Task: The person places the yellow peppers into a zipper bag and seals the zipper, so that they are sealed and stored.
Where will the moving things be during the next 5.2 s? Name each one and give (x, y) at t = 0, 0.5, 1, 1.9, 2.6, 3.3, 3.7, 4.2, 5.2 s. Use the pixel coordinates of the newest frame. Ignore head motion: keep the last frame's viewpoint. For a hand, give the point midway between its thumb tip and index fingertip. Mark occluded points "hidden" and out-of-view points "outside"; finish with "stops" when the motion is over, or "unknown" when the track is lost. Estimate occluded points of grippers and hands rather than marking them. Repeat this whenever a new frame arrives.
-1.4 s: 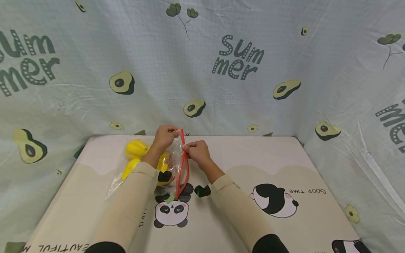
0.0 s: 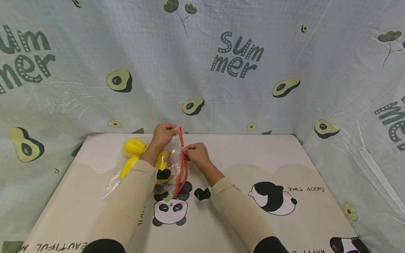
right hand: (180, 149) (179, 148) (180, 149) (180, 150) (180, 151) (180, 151) (181, 152) (182, 155) (182, 159)

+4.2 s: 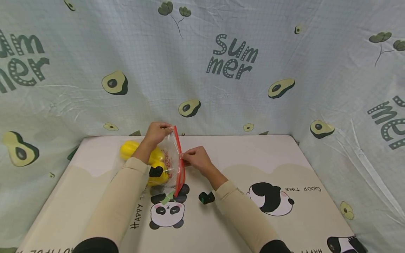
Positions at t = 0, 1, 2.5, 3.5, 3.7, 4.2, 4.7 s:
right hand: (178, 156) (178, 161) (182, 172) (184, 177) (185, 178) (185, 181) (185, 186)

